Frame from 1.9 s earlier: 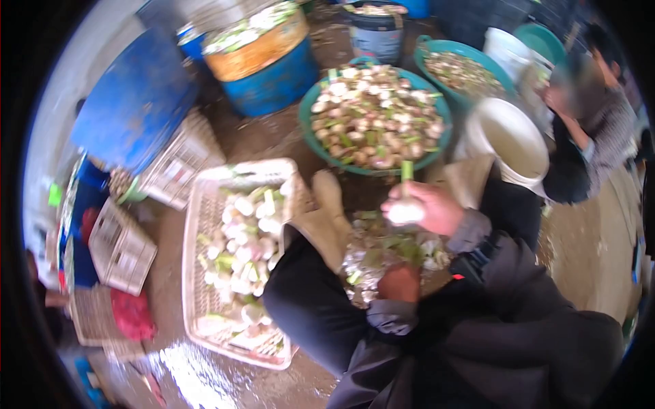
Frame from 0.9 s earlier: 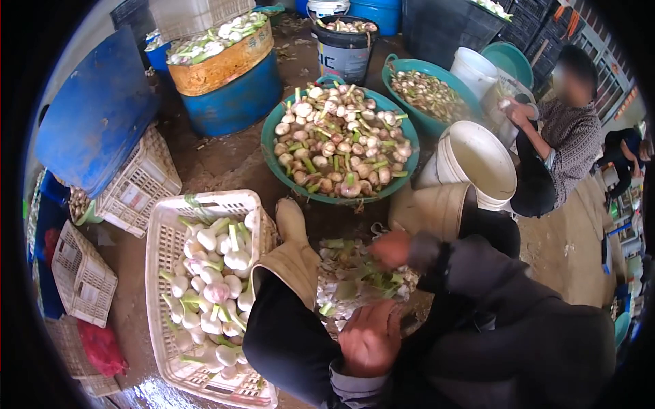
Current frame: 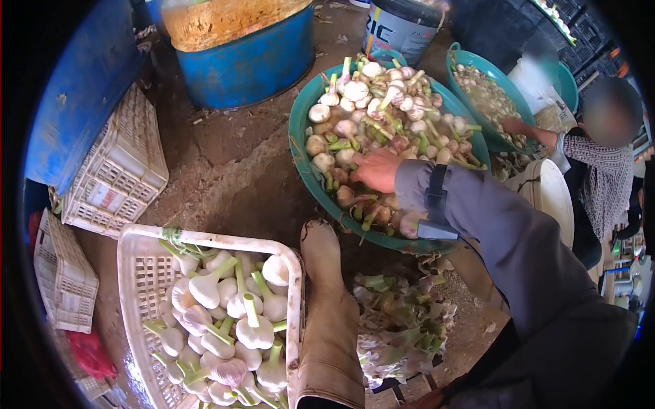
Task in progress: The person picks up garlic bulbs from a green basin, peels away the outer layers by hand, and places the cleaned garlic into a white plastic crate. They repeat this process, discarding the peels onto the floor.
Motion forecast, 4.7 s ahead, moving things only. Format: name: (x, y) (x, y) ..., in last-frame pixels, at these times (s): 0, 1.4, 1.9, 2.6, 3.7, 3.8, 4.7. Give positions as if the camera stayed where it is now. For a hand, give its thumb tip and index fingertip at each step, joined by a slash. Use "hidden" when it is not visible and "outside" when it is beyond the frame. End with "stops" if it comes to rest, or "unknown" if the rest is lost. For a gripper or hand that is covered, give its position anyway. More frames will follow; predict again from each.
garlic bulb with green stem: hidden (444, 397) (431, 400) (448, 396) (462, 403) (464, 398) (507, 330)
strip of garlic peel: hidden hidden hidden hidden (422, 404) (435, 403) (439, 402)
left hand: (323, 226)/(325, 228) (429, 396)/(432, 391) (422, 394)/(419, 398) (424, 400)/(425, 388) outside/(421, 396) outside/(429, 398) outside/(429, 405)
right hand: (372, 180)/(356, 179) (458, 408)/(458, 400) outside outside/(453, 393) (488, 401)/(461, 395) (477, 400)/(456, 390) (531, 312)/(503, 311)

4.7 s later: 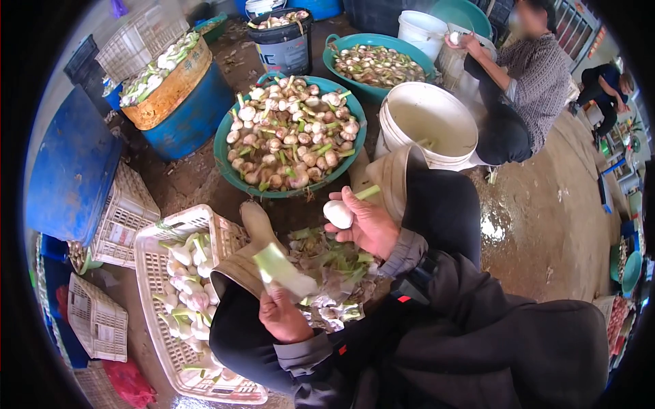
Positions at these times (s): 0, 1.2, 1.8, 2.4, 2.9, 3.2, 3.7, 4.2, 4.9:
garlic bulb with green stem: hidden (305, 160) (299, 223) (324, 277) (317, 282) (319, 278) (305, 277) (308, 277) (337, 247)
left hand: (276, 285)/(281, 278) (356, 283)/(350, 282) (310, 261)/(304, 259) (312, 278)/(318, 272) (326, 287)/(324, 280) (314, 285)/(310, 277) (313, 282)/(298, 279) (290, 279)/(295, 276) (275, 287)/(278, 276)
right hand: (348, 190)/(331, 200) (305, 178)/(306, 161) (292, 218)/(295, 210) (331, 295)/(309, 270) (332, 292)/(309, 279) (327, 287)/(304, 266) (312, 266)/(301, 266) (310, 268)/(309, 263) (333, 226)/(322, 236)

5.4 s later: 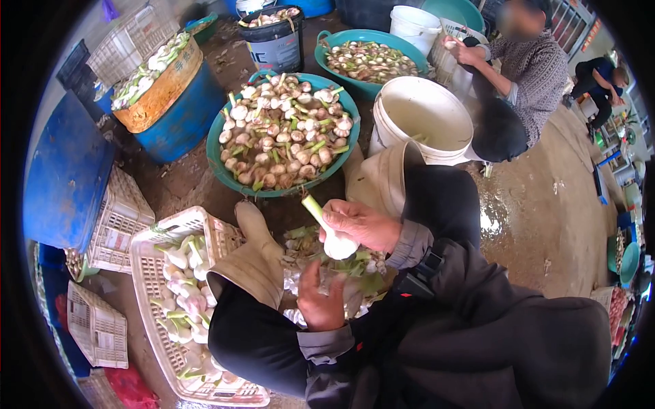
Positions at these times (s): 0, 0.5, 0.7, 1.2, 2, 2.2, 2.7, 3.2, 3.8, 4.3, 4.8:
garlic bulb with green stem: (339, 242) (338, 266) (337, 257) (331, 180) hidden hidden hidden hidden hidden hidden hidden
left hand: (340, 279)/(319, 263) (341, 279)/(329, 274) (343, 282)/(335, 277) (355, 290)/(355, 290) (350, 295)/(344, 292) (342, 282)/(337, 280) (314, 251)/(318, 249) (250, 202)/(256, 203) (244, 200)/(250, 201) (333, 255)/(339, 252) (346, 274)/(344, 268)
right hand: (326, 215)/(320, 225) (313, 262)/(320, 265) (320, 236)/(321, 248) (330, 157)/(315, 172) (276, 176)/(280, 174) (289, 138)/(293, 136) (262, 132)/(268, 114) (251, 148)/(260, 137) (252, 153)/(254, 141) (246, 143)/(243, 138) (247, 121)/(254, 122)

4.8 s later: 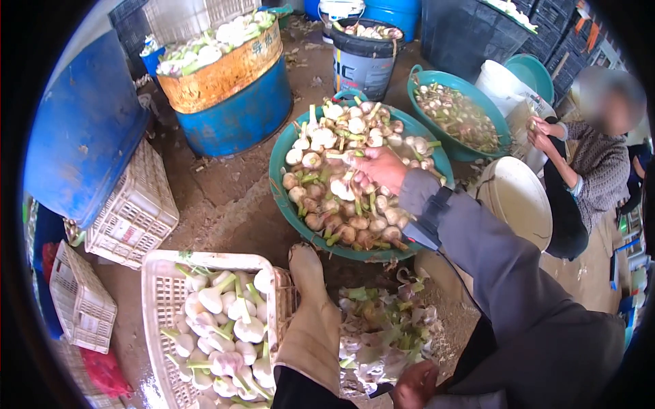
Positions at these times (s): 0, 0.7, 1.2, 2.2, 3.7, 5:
garlic bulb with green stem: (362, 162) (403, 374) (394, 368) (406, 374) (400, 367) (420, 365)
left hand: (434, 371)/(431, 363) (410, 381)/(391, 358) (392, 373)/(378, 360) (391, 368)/(394, 356) (388, 363)/(391, 354) (393, 377)/(395, 366)
right hand: (350, 161)/(353, 161) (412, 371)/(415, 359) (474, 303)/(464, 323) (417, 394)/(409, 376) (420, 374)/(408, 360) (420, 371)/(406, 355)

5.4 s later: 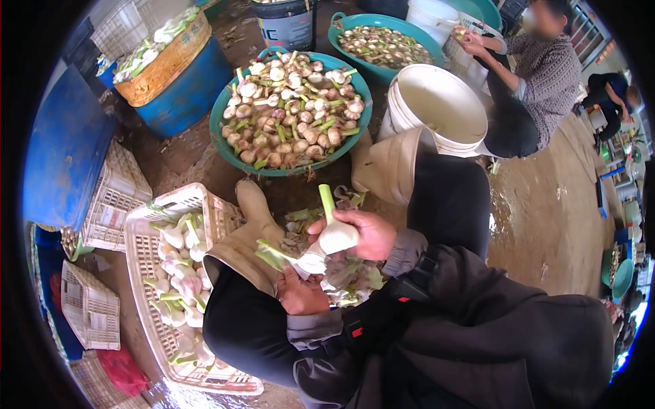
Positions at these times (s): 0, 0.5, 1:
garlic bulb with green stem: (338, 235) (350, 230) (366, 195)
strip of garlic peel: (294, 260) (312, 253) hidden
left hand: (285, 266)/(290, 256) (313, 259)/(321, 257) (345, 263)/(338, 269)
right hand: (336, 208)/(314, 227) (345, 199)/(333, 220) (359, 166)/(341, 186)

